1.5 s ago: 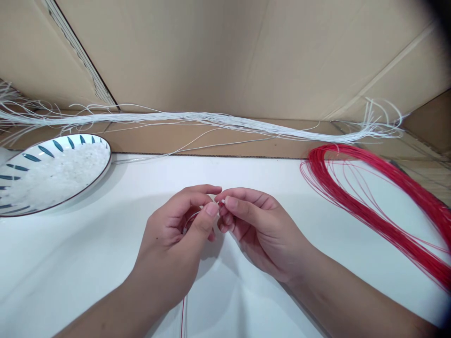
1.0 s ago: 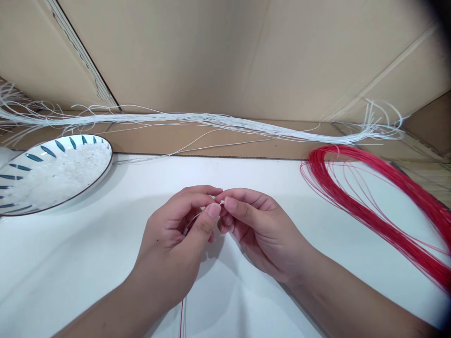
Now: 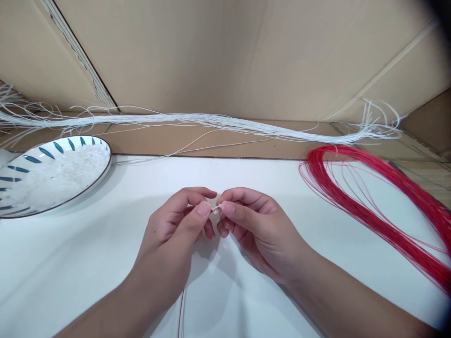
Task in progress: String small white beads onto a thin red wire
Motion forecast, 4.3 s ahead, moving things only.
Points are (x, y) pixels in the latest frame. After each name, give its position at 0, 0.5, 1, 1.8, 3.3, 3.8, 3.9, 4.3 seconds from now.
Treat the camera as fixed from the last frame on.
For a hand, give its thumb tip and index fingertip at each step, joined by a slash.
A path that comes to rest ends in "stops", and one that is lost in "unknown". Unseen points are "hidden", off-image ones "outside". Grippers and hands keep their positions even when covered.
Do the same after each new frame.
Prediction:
thin red wire with small white beads: (183, 295) (185, 299) (181, 317) (187, 305) (188, 282) (176, 279) (177, 279) (171, 308)
left hand: (206, 202)/(216, 223) (211, 205)/(218, 226) (214, 209)/(221, 230) (222, 206)/(224, 224) (210, 201)/(211, 217) (199, 195)/(201, 211) (200, 196)/(202, 214) (210, 211)/(210, 231)
right hand: (219, 203)/(220, 209) (219, 206)/(218, 211) (220, 205)/(222, 214) (219, 207)/(224, 216) (221, 197)/(220, 207) (219, 222)/(216, 228) (216, 220)/(216, 228) (225, 196)/(229, 199)

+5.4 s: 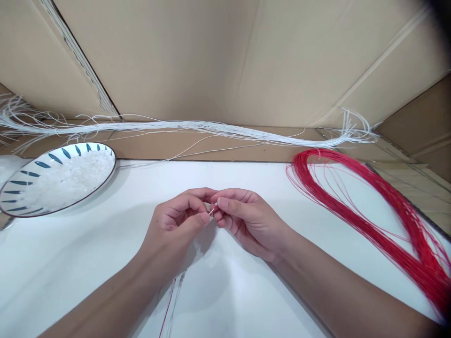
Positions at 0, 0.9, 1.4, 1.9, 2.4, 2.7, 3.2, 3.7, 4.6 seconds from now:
thin red wire with small white beads: (174, 284) (175, 281) (174, 282) (175, 281) (176, 280) (178, 280) (180, 279) (179, 280) (200, 271)
left hand: (212, 211)/(209, 224) (211, 211)/(210, 223) (211, 211)/(210, 223) (212, 210)/(211, 222) (212, 209)/(211, 221) (213, 208)/(212, 221) (214, 208)/(214, 221) (214, 208)/(214, 221) (221, 212)/(221, 225)
right hand: (216, 200)/(213, 200) (215, 200)/(217, 204) (215, 201)/(216, 205) (215, 200)/(217, 204) (215, 202)/(216, 204) (214, 205)/(216, 205) (215, 203)/(216, 203) (216, 202)/(216, 203) (218, 201)/(222, 192)

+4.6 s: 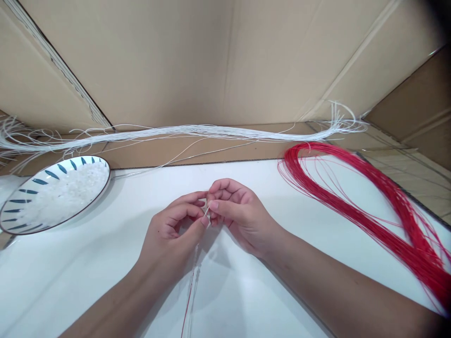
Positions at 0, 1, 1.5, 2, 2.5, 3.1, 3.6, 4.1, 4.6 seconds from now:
thin red wire with small white beads: (193, 272) (194, 267) (178, 267) (182, 268) (175, 276) (175, 278) (174, 276) (172, 277) (169, 279)
left hand: (212, 214)/(212, 227) (204, 225)/(208, 207) (193, 206)/(191, 217) (196, 206)/(194, 220) (200, 215)/(197, 227) (202, 219)/(199, 232) (204, 226)/(198, 237) stops
right hand: (207, 205)/(212, 195) (210, 198)/(212, 207) (210, 197)/(210, 200) (207, 205)/(203, 212) (208, 198)/(208, 194) (209, 197)/(211, 198) (211, 205)/(214, 201) (212, 206)/(212, 202) (211, 208)/(211, 204)

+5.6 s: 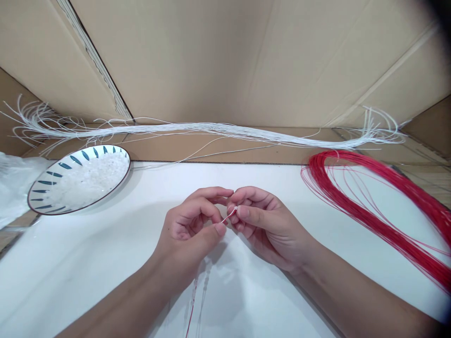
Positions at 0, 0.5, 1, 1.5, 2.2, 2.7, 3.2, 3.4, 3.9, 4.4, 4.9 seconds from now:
thin red wire with small white beads: (196, 284) (196, 284) (196, 285) (206, 280) (216, 273) (219, 272) (221, 268) stops
left hand: (227, 222)/(223, 236) (228, 221)/(224, 234) (228, 221)/(224, 234) (231, 214)/(229, 228) (234, 211)/(232, 225) (231, 211)/(233, 225) (227, 219)/(235, 224) (230, 206)/(232, 223) (229, 208)/(229, 223) (228, 207)/(227, 224) (232, 212)/(230, 227)
right hand: (236, 210)/(236, 201) (236, 209)/(237, 200) (236, 210)/(236, 202) (230, 209)/(228, 200) (227, 210)/(230, 213) (230, 204)/(232, 210) (234, 196)/(237, 205) (232, 196)/(230, 205) (228, 200)/(226, 210) (228, 201)/(224, 210) (226, 204)/(226, 211)

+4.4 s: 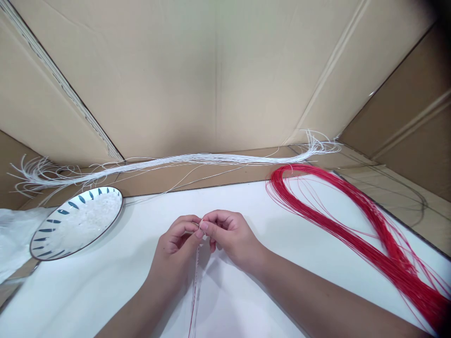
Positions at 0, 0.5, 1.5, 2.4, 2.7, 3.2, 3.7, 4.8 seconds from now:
thin red wire with small white beads: (195, 278) (197, 277) (196, 278) (225, 267) (217, 260) (214, 254) (202, 272) (186, 282)
left hand: (203, 228)/(203, 242) (205, 231)/(206, 244) (204, 231)/(204, 246) (236, 285)/(232, 258) (227, 256)/(226, 247) (224, 254)/(224, 246) (210, 229)/(211, 231) (198, 231)/(198, 243)
right hand: (199, 223)/(200, 231) (199, 226)/(202, 231) (197, 228)/(198, 233) (232, 191)/(231, 195) (219, 202)/(207, 201) (225, 192)/(216, 194) (200, 227)/(200, 237) (205, 229)/(198, 237)

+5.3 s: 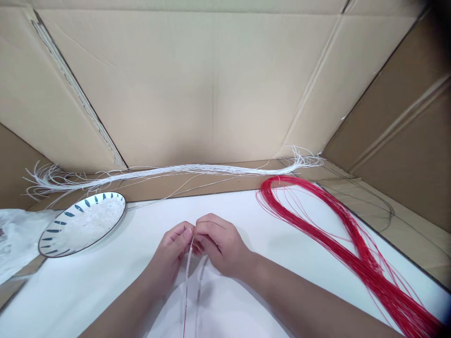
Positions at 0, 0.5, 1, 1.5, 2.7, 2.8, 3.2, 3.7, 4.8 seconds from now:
thin red wire with small white beads: (187, 278) (198, 284) (204, 276) (213, 269) (211, 250) (207, 252) (209, 253) (205, 254) (192, 261)
left hand: (194, 229)/(198, 244) (198, 234)/(208, 252) (204, 235)/(219, 247) (220, 256)/(219, 259) (217, 244)/(216, 260) (212, 239)/(214, 255) (216, 243)/(214, 260) (211, 237)/(211, 253) (203, 233)/(205, 240)
right hand: (203, 233)/(193, 243) (202, 244)/(195, 255) (214, 221)/(211, 230) (223, 203)/(221, 197) (209, 208)/(200, 222) (201, 218)/(194, 234) (202, 216)/(196, 232) (202, 216)/(198, 230) (192, 229)/(203, 228)

